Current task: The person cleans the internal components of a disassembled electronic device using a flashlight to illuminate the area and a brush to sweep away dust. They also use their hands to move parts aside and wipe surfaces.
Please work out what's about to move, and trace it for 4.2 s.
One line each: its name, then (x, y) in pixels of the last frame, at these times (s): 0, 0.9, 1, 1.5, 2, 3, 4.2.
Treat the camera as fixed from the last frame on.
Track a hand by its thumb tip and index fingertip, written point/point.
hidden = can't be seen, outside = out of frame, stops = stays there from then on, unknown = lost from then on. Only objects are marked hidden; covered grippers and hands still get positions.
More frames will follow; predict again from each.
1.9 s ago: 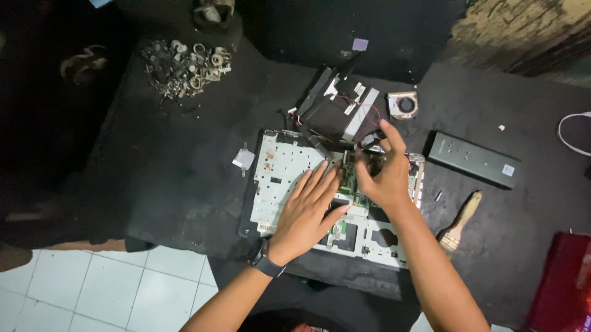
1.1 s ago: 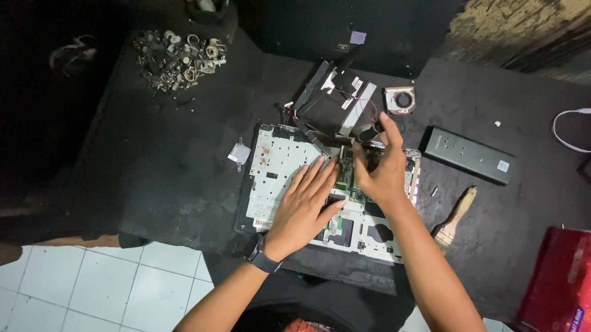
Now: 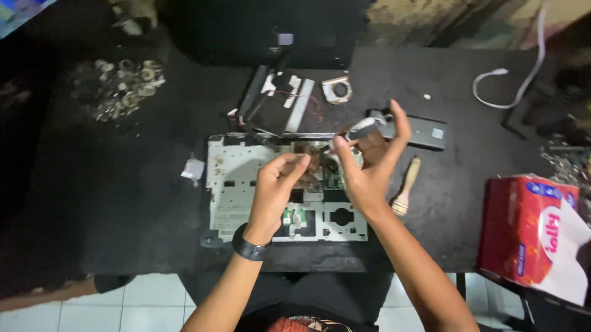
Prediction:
black and silver screwdriver: (360, 130) (451, 186) (450, 188) (440, 183) (427, 186) (401, 192) (401, 192)
wooden-handled paintbrush: (406, 187) (406, 187) (406, 187) (406, 187) (406, 187) (366, 151) (314, 145)
left hand: (312, 155)/(316, 156) (396, 129)/(398, 124) (396, 128)/(399, 121) (292, 176)/(294, 164) (289, 182)/(283, 158) stops
right hand: (341, 137)/(400, 102) (425, 189)/(482, 179) (425, 189)/(484, 180) (430, 187)/(465, 166) (405, 183)/(422, 189) (360, 159)/(365, 157) (311, 153)/(316, 150)

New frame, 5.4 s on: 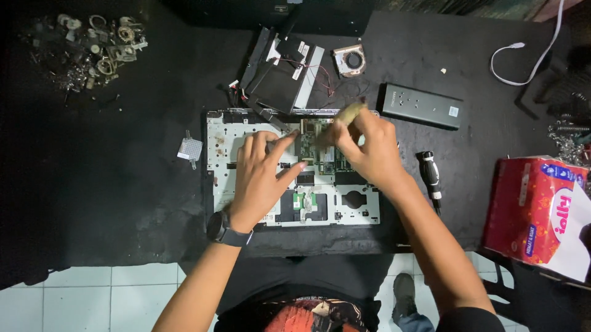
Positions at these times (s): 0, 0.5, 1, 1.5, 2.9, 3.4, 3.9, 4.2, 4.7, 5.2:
wooden-handled paintbrush: (339, 124) (366, 143) (403, 129) (406, 116) (368, 126) (383, 149) (388, 171) (390, 171) (373, 166) (347, 127)
right hand: (338, 120)/(343, 120) (365, 140)/(368, 142) (398, 132)/(405, 135) (407, 117)/(410, 114) (365, 131)/(370, 126) (386, 149)/(391, 144) (390, 171)/(395, 165) (391, 176)/(393, 171) (373, 169)/(377, 165) (343, 136)/(349, 127)

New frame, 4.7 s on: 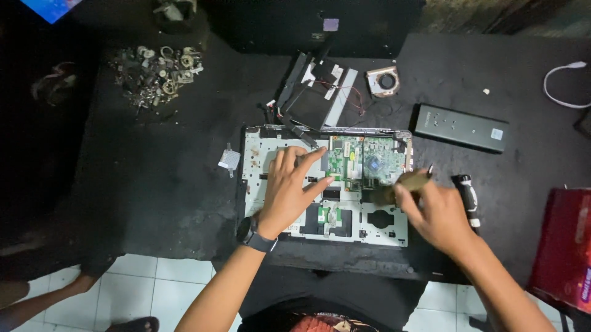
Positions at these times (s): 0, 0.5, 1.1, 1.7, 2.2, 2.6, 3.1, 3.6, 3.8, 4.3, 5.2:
wooden-handled paintbrush: (403, 185) (376, 145) (346, 145) (396, 144) (439, 167) (374, 180) (373, 177) (376, 169) (376, 169) (377, 171) (365, 148)
right hand: (402, 189)/(407, 185) (372, 154)/(378, 145) (341, 151)/(347, 141) (390, 151)/(393, 147) (441, 152)/(430, 160) (372, 188)/(367, 167) (371, 190)/(367, 180) (363, 146)/(345, 152) (361, 147)/(343, 154) (365, 149)/(335, 145) (374, 135)/(369, 136)

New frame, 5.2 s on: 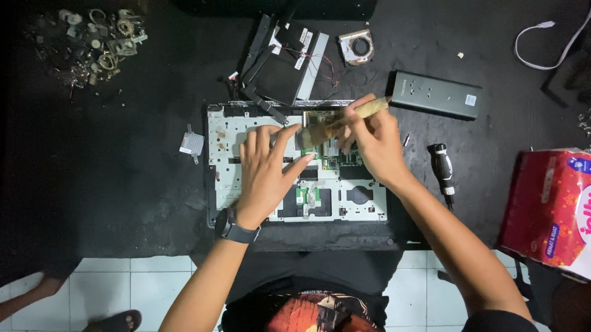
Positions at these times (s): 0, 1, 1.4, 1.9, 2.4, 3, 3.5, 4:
wooden-handled paintbrush: (342, 122) (345, 110) (343, 112) (343, 105) (347, 115) (369, 135) (397, 134) (377, 180)
left hand: (311, 156)/(297, 126) (311, 156)/(298, 127) (312, 156)/(299, 128) (312, 156)/(299, 128) (313, 156)/(300, 125) (312, 157)/(307, 125) (309, 160)/(305, 123) (304, 158)/(310, 141)
right hand: (351, 108)/(345, 109) (348, 105)/(345, 108) (348, 102)/(344, 103) (345, 102)/(342, 104) (355, 105)/(351, 107) (384, 123)/(376, 127) (416, 124)/(407, 124) (367, 188)/(383, 183)

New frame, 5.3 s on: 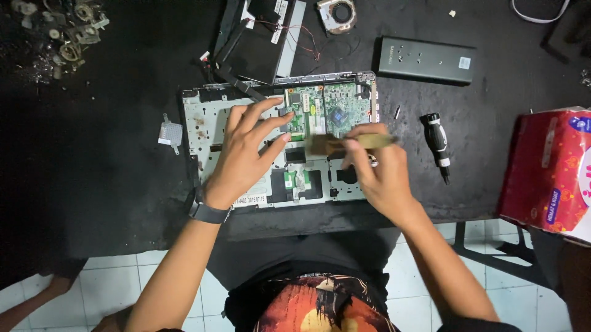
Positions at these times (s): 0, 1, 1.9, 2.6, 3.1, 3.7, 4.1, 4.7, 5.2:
wooden-handled paintbrush: (349, 144) (444, 96) (439, 134) (404, 73) (392, 145) (396, 162) (435, 154) outside outside
green motherboard with black backing: (329, 112) (329, 112) (329, 112) (329, 112) (329, 112) (330, 114) (333, 112) (336, 45) (324, 25)
left hand: (287, 136)/(293, 118) (296, 138)/(296, 114) (296, 139)/(295, 117) (293, 140)/(294, 115) (294, 143)/(274, 123) (293, 139)/(279, 119) (295, 135)/(279, 110) (294, 52)/(284, 42) (292, 29)/(274, 12)
right hand: (349, 139)/(348, 134) (458, 91)/(459, 92) (431, 127)/(427, 134) (402, 67)/(405, 78) (381, 159)/(388, 144) (369, 173)/(378, 145) (391, 170)/(396, 136) (392, 17)/(409, 15) outside

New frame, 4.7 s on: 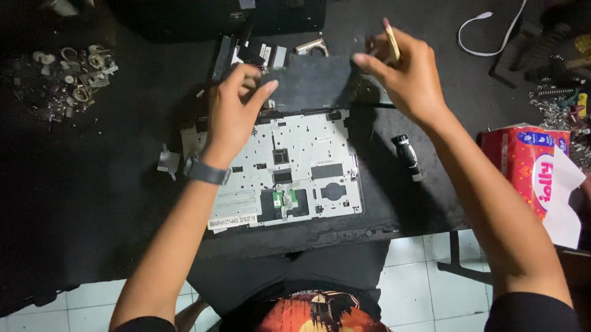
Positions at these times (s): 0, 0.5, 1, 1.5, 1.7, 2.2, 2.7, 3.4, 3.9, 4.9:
black and silver screwdriver: (407, 159) (407, 159) (407, 159) (407, 159) (405, 142) (411, 143) (379, 70) (367, 81) (355, 81) (348, 86)
wooden-handled paintbrush: (392, 43) (389, 30) (399, 141) (378, 176) (376, 179) (376, 179) (376, 179) hidden hidden hidden
green motherboard with black backing: (312, 81) (302, 65) (302, 70) stops
left hand: (276, 88)/(266, 80) (275, 69)/(259, 56) (274, 69)/(260, 58) (274, 70)/(258, 58) (272, 69)/(258, 54) (258, 174)/(256, 150) (257, 183)/(247, 145) stops
right hand: (354, 59)/(368, 57) (366, 38)/(382, 34) (378, 122)/(375, 115) (364, 164)/(364, 137) (385, 148)/(393, 137) (410, 148)/(418, 144) (359, 81)/(416, 54) (361, 95)/(398, 70) (347, 97)/(377, 70) (344, 99)/(377, 72)

